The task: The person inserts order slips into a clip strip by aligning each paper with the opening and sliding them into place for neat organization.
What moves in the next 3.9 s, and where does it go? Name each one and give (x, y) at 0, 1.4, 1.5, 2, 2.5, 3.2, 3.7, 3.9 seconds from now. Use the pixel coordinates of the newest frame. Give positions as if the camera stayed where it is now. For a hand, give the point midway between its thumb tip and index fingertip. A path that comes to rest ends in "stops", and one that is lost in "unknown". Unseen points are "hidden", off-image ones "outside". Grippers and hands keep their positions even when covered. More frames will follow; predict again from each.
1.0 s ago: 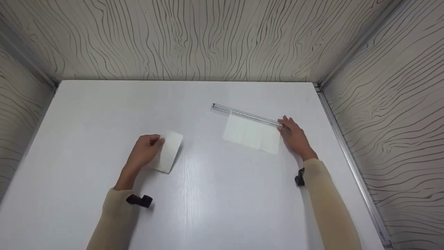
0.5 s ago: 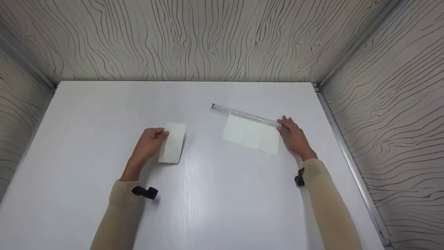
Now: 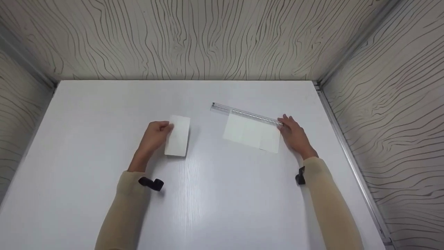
white paper order slip: (178, 136) (194, 123) (195, 122) (198, 121) (201, 118) stops
left hand: (177, 131) (193, 120) (194, 120) (196, 119) (199, 117) (201, 117) stops

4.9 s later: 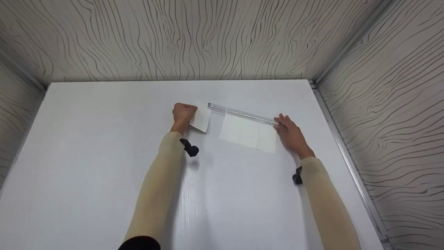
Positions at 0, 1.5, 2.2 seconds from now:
white paper order slip: (201, 117) (207, 119) (209, 120)

